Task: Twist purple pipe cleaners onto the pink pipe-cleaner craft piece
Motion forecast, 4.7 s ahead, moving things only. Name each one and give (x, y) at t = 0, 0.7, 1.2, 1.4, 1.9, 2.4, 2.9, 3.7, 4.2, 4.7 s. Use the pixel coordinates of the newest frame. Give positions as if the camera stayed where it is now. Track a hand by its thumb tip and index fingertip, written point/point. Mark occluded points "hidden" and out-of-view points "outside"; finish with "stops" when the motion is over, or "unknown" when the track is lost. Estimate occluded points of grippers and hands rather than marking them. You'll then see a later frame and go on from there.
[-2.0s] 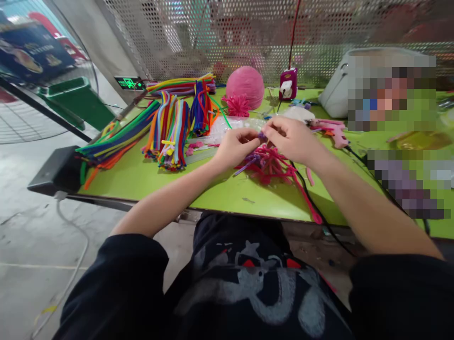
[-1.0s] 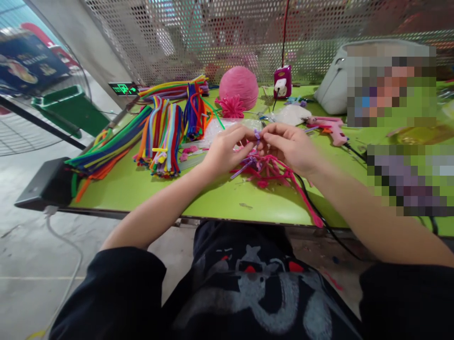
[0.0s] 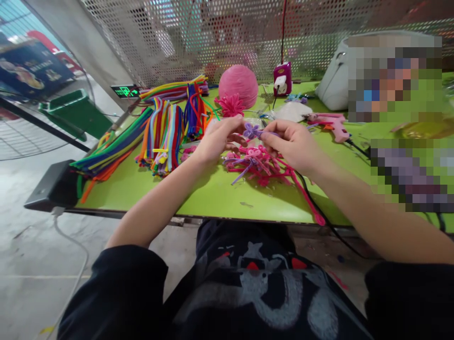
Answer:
purple twisted pipe cleaner: (253, 132) (257, 138) (258, 138) (256, 134) (257, 134) (257, 133) (258, 131) (262, 164) (263, 169) (263, 168)
left hand: (245, 117)/(248, 131) (268, 139)/(251, 148) (265, 139)/(246, 147) (263, 132)/(246, 144) (263, 137)/(255, 137) (260, 134)/(254, 132) (265, 134)/(254, 135) (255, 164)/(254, 162) (258, 174)/(252, 176) (259, 171)/(258, 168)
right hand: (251, 134)/(264, 141) (260, 139)/(262, 140) (266, 132)/(265, 134) (262, 135)/(262, 127) (255, 137)/(255, 147) (255, 132)/(262, 143) (261, 132)/(263, 135) (254, 160)/(262, 165) (261, 167)/(266, 172) (256, 168)/(265, 174)

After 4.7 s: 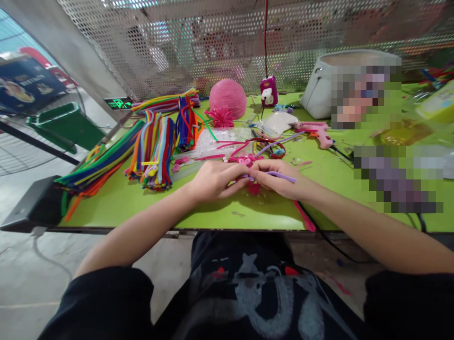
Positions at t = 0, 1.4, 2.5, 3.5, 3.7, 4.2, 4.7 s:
purple twisted pipe cleaner: (252, 177) (249, 169) (250, 169) (248, 164) (249, 168) (250, 169) (249, 165)
left hand: (248, 180)/(247, 177) (245, 173)/(246, 172) (256, 170)/(248, 175) (256, 165)/(247, 167) (255, 164)/(242, 174) (257, 167)/(243, 176) (251, 172)/(246, 174)
right hand: (244, 178)/(254, 183) (248, 170)/(250, 168) (249, 173)/(254, 167) (247, 165)/(248, 168) (254, 160)/(252, 166) (257, 162)/(253, 161) (250, 169)/(249, 169)

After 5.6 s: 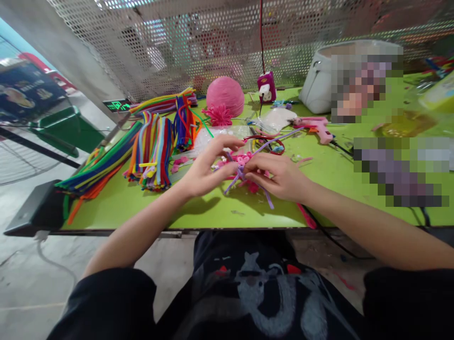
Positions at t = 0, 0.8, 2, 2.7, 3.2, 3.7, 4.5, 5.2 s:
purple twisted pipe cleaner: (241, 173) (247, 166) (244, 172) (248, 169) (245, 168) (244, 178) (240, 163) (242, 177)
left hand: (240, 167)/(245, 147) (254, 169)/(247, 171) (253, 175)/(238, 185) (249, 171)/(237, 183) (243, 172)/(239, 180) (248, 182)/(238, 188) (241, 167)/(230, 179) (247, 179)/(237, 184)
right hand: (245, 175)/(246, 176) (250, 167)/(250, 169) (250, 175)/(248, 180) (247, 171)/(248, 168) (243, 178)/(249, 174) (249, 181)/(252, 186) (241, 168)/(243, 167) (243, 180)/(257, 189)

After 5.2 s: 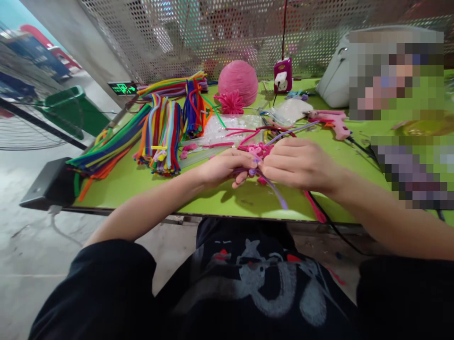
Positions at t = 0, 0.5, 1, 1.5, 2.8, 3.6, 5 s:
purple twisted pipe cleaner: (256, 166) (257, 151) (257, 151) (257, 160) (257, 158) (259, 167) (258, 164)
left hand: (261, 169)/(250, 174) (260, 152)/(247, 163) (265, 155)/(250, 163) (270, 171)/(252, 174) (257, 157)/(253, 160) (261, 162)/(255, 165) (264, 157)/(251, 159)
right hand: (257, 170)/(270, 180) (268, 152)/(260, 148) (260, 155)/(263, 153) (260, 164)/(261, 163) (252, 161)/(260, 161) (263, 169)/(268, 168) (258, 167)/(264, 167)

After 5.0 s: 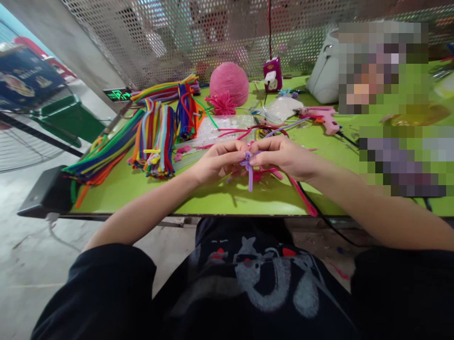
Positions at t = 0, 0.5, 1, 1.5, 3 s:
purple twisted pipe cleaner: (248, 161) (248, 164) (243, 151) (246, 150) (252, 178)
left hand: (252, 154)/(241, 157) (257, 156)/(242, 162) (240, 148)/(235, 155) (246, 154)/(237, 162) (247, 181)/(237, 183)
right hand: (247, 164)/(253, 165) (248, 166)/(253, 166) (239, 157)/(246, 162) (242, 153)/(254, 160) (250, 190)/(261, 185)

